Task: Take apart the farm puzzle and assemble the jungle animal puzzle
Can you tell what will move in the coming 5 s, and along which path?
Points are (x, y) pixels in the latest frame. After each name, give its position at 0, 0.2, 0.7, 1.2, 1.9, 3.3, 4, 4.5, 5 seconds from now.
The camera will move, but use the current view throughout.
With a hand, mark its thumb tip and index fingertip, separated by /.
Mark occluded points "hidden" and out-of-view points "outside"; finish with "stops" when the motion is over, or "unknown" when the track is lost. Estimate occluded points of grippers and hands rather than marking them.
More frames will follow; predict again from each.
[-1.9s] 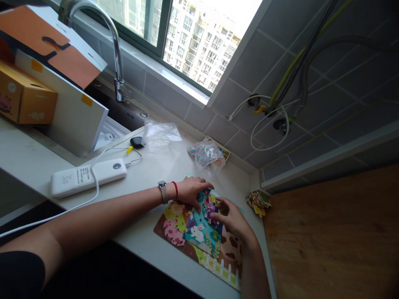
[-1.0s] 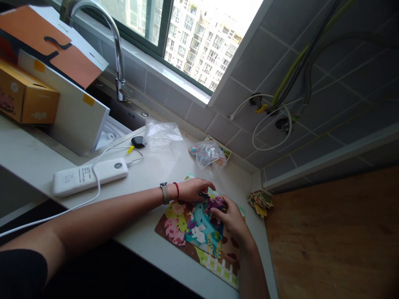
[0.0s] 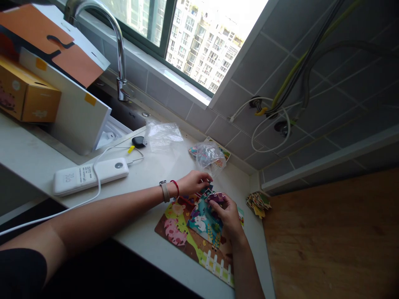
bunch of purple and teal puzzle pieces: (216, 199) (219, 197) (220, 195) (223, 193) (225, 193) (222, 193) (233, 195) stops
teal animal puzzle section: (205, 223) (205, 223) (205, 223) (205, 223) (205, 223) (205, 223) (248, 238) (251, 223) (252, 219)
left hand: (208, 184)/(213, 183) (208, 189)/(213, 193) (205, 206)/(216, 183) (205, 198)/(211, 189) (209, 191)/(211, 187) (214, 189)/(211, 185) (204, 244)/(223, 210) (207, 217)/(221, 200) (208, 209)/(218, 198)
right hand: (209, 199)/(212, 197) (213, 197)/(215, 195) (216, 196)/(217, 194) (221, 194)/(222, 192) (222, 192)/(225, 192) (221, 195)/(220, 193) (229, 192)/(231, 191) stops

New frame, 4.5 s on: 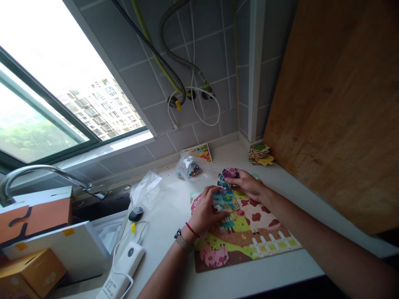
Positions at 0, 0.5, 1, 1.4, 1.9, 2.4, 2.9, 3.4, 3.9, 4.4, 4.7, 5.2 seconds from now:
bunch of purple and teal puzzle pieces: (228, 176) (227, 178) (224, 180) (221, 189) (219, 192) (220, 187) (227, 175) (231, 172) (229, 174) (225, 176) (223, 178) (221, 185)
teal animal puzzle section: (223, 203) (219, 200) (209, 198) (202, 192) (203, 187) hidden hidden hidden hidden hidden hidden hidden
left hand: (227, 214)/(223, 191) (221, 208)/(219, 191) (212, 200)/(211, 190) (210, 192)/(206, 189) (204, 185)/(203, 185) (207, 187)/(212, 181) (225, 208)/(217, 180) (220, 205)/(223, 188) (225, 207)/(224, 189) (221, 203)/(220, 189) (218, 201)/(217, 191) (214, 194)/(207, 190)
right hand: (222, 179)/(225, 174) (222, 180)/(226, 176) (222, 186)/(221, 179) (221, 198)/(219, 191) (216, 202)/(217, 191) (216, 195)/(217, 187) (221, 178)/(223, 177) (224, 173)/(228, 171) (222, 177)/(225, 174) (222, 179)/(227, 177) (220, 181)/(223, 179) (219, 185)/(218, 184)

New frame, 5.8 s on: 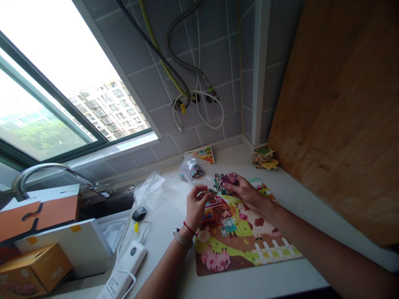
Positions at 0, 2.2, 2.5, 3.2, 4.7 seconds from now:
bunch of purple and teal puzzle pieces: (226, 182) (191, 167) stops
bunch of farm puzzle pieces: hidden hidden hidden (224, 191) (215, 196)
left hand: (214, 194)/(206, 190) (221, 204)/(224, 202) (219, 203)/(222, 200) (203, 207)/(199, 194) (195, 198)/(195, 197)
right hand: (222, 185)/(224, 180) (190, 175)/(189, 170) (214, 175)/(213, 174) (218, 190)/(217, 191) (214, 199)/(209, 195)

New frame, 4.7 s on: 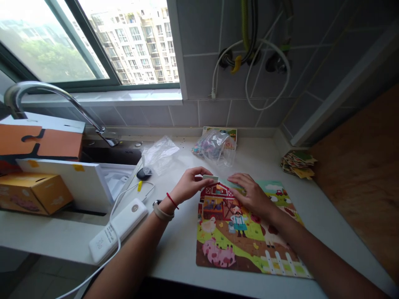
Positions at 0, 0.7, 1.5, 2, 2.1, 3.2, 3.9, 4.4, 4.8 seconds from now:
bunch of farm puzzle pieces: (233, 185) (225, 194) (228, 184) (232, 180) (232, 180) (236, 179) (232, 183) (224, 184) (224, 192)
left hand: (216, 181)/(212, 179) (223, 182)/(215, 182) (224, 184)/(216, 182) (223, 201)/(224, 183) (223, 200)/(224, 184) (220, 191)/(216, 179) (220, 183)/(219, 181) (224, 184)/(221, 183) (232, 206)/(222, 192)
right hand: (231, 188)/(226, 182) (224, 201)/(220, 193) (231, 186)/(230, 185) (237, 179)/(236, 172) (237, 179)/(236, 172) (241, 177)/(240, 171) (237, 181)/(236, 173) (230, 186)/(231, 177) (228, 192)/(226, 183)

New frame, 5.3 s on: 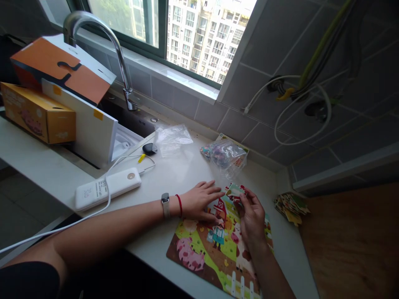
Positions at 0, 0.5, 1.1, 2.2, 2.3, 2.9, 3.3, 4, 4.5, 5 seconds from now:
bunch of farm puzzle pieces: (234, 193) (237, 193) (234, 193) (240, 193) (242, 194) (227, 197) (228, 195) (228, 194) (228, 194) (232, 194)
left hand: (218, 225)/(226, 195) (220, 209)/(229, 195) (219, 196)/(222, 190) (222, 210)/(221, 204) (222, 200)/(220, 197) (212, 217)/(212, 200) (193, 242)/(200, 210) (195, 238)/(205, 210) (196, 235)/(202, 217) (196, 237)/(203, 217)
right hand: (241, 193)/(244, 189) (243, 193)/(245, 189) (241, 193)/(242, 188) (249, 193)/(251, 189) (251, 193)/(252, 188) (234, 195)/(236, 191) (235, 193)/(237, 189) (234, 191)/(237, 188) (234, 192)/(237, 188) (239, 193)/(241, 189)

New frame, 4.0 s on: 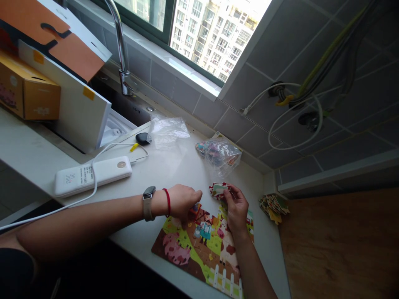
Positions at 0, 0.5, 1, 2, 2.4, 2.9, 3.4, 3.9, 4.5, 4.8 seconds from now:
bunch of farm puzzle pieces: (219, 191) (219, 191) (223, 191) (201, 223) (214, 202) (213, 203) (219, 195) (224, 194) stops
left hand: (183, 231)/(195, 204) (185, 228)/(192, 211) (185, 230)/(193, 211) (185, 196)/(192, 184) (211, 187)/(213, 178) (212, 199)/(219, 188) (213, 184)/(210, 171) (215, 188)/(210, 182) (193, 222)/(205, 194) (189, 218)/(204, 200)
right hand: (225, 188)/(228, 185) (226, 189)/(228, 186) (230, 190)/(232, 186) (209, 220)/(206, 213) (220, 197)/(220, 194) (225, 195)/(213, 195) (227, 195)/(221, 190) (232, 196)/(227, 188) (235, 193)/(232, 189) (233, 193)/(230, 190)

